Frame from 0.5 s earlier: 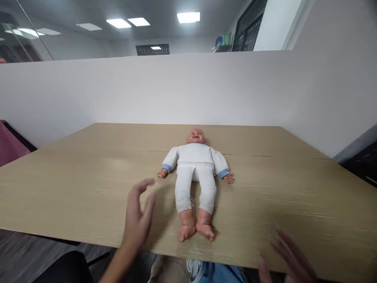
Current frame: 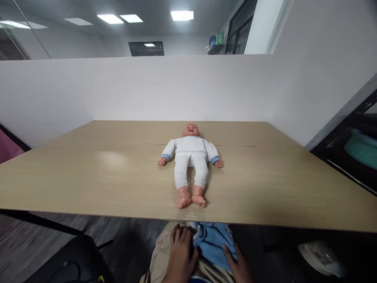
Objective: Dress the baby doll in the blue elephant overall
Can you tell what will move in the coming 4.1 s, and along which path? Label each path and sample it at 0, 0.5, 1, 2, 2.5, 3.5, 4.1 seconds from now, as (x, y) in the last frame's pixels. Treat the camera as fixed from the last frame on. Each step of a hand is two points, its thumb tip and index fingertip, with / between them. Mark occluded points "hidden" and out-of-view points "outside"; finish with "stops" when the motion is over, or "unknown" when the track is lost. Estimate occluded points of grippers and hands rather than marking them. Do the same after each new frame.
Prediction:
blue elephant overall: (213, 244) (203, 245) (201, 171) (204, 154) (201, 149) (198, 153) (196, 152)
left hand: (195, 250)/(196, 235) (180, 249)/(168, 255) (190, 153)/(186, 154) (196, 127)/(196, 131) (195, 123)/(192, 126) (196, 128)/(191, 128) (192, 133)/(194, 128)
right hand: (228, 246)/(227, 241) (224, 244)/(210, 235) (208, 146)/(199, 144) (204, 136)/(198, 125) (209, 126)/(212, 125) (223, 146)/(206, 134) (208, 157)/(196, 146)

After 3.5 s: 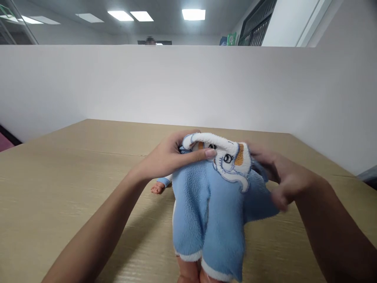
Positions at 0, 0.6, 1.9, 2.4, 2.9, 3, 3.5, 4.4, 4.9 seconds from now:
baby doll: (169, 182) (169, 182) (169, 182) (169, 182) (169, 182) (169, 182) (169, 182) (195, 163) (196, 164)
blue elephant overall: (213, 197) (211, 195) (229, 187) (219, 180) (221, 191) (215, 221) (197, 254) (192, 249) (191, 248)
left hand: (216, 157)/(206, 155) (207, 164)/(209, 151) (217, 162)/(218, 165) (193, 189)/(190, 183) (216, 230)/(224, 194) (213, 262)/(216, 221) (187, 245)/(181, 256) (180, 254)/(183, 246) (182, 249)/(184, 237)
right hand: (274, 204)/(228, 161) (237, 215)/(211, 184) unknown

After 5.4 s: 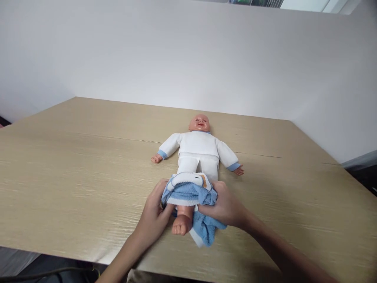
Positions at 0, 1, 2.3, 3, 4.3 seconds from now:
blue elephant overall: (191, 198) (198, 203) (210, 204) (212, 213) (206, 190)
left hand: (175, 194)/(179, 188) (196, 194)/(198, 183) (200, 210)/(204, 203) (200, 207)/(211, 202) (206, 199)/(217, 190)
right hand: (199, 204)/(199, 198) (206, 196)/(202, 188) (232, 188)/(218, 189) (238, 226)/(213, 214) (226, 193)/(215, 186)

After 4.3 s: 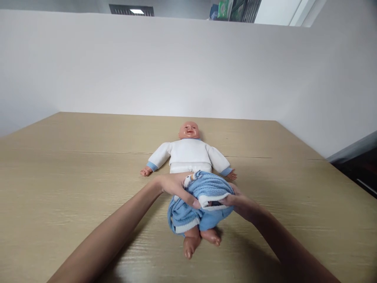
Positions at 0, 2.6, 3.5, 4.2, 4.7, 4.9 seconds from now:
blue elephant overall: (199, 201) (204, 235) (203, 223) (192, 217) (191, 220) (189, 212)
left hand: (198, 212)/(211, 200) (197, 235)/(204, 208) (198, 241)/(198, 215) (168, 204)/(165, 205) (167, 196)/(169, 202) (167, 187)/(168, 190)
right hand: (219, 202)/(208, 195) (211, 244)/(207, 235) (216, 241)/(215, 213) (218, 208)/(218, 203) (218, 215)/(214, 206) (219, 202)/(212, 197)

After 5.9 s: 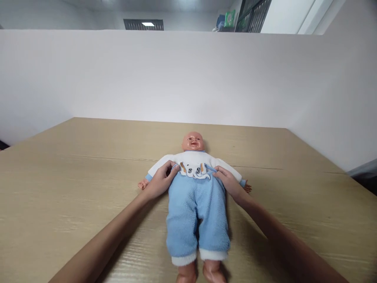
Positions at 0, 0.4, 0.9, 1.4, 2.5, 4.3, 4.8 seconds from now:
blue elephant overall: (197, 204) (194, 210) (191, 212) (199, 206) (196, 211) (194, 207) (195, 205)
left hand: (179, 166)/(177, 172) (173, 178)/(176, 179) (170, 185)/(172, 182) (174, 181)/(180, 175) (171, 175)/(176, 174) unknown
right hand: (212, 173)/(215, 177) (217, 176)/(208, 177) (219, 196)/(215, 194) (221, 185)/(219, 189) (224, 182)/(223, 187) (220, 179)/(215, 172) (220, 177)/(216, 171)

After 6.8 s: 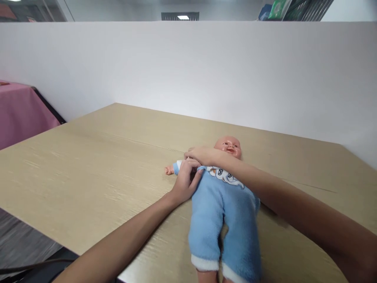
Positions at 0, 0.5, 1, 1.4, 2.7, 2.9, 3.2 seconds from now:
left hand: (201, 171)/(202, 169) (202, 180)/(207, 175) (193, 162)/(193, 162) (195, 159)/(192, 160) unknown
right hand: (192, 158)/(191, 154) (212, 156)/(207, 149) (207, 162)/(206, 157) (212, 165)/(215, 163) (225, 162)/(229, 160) stops

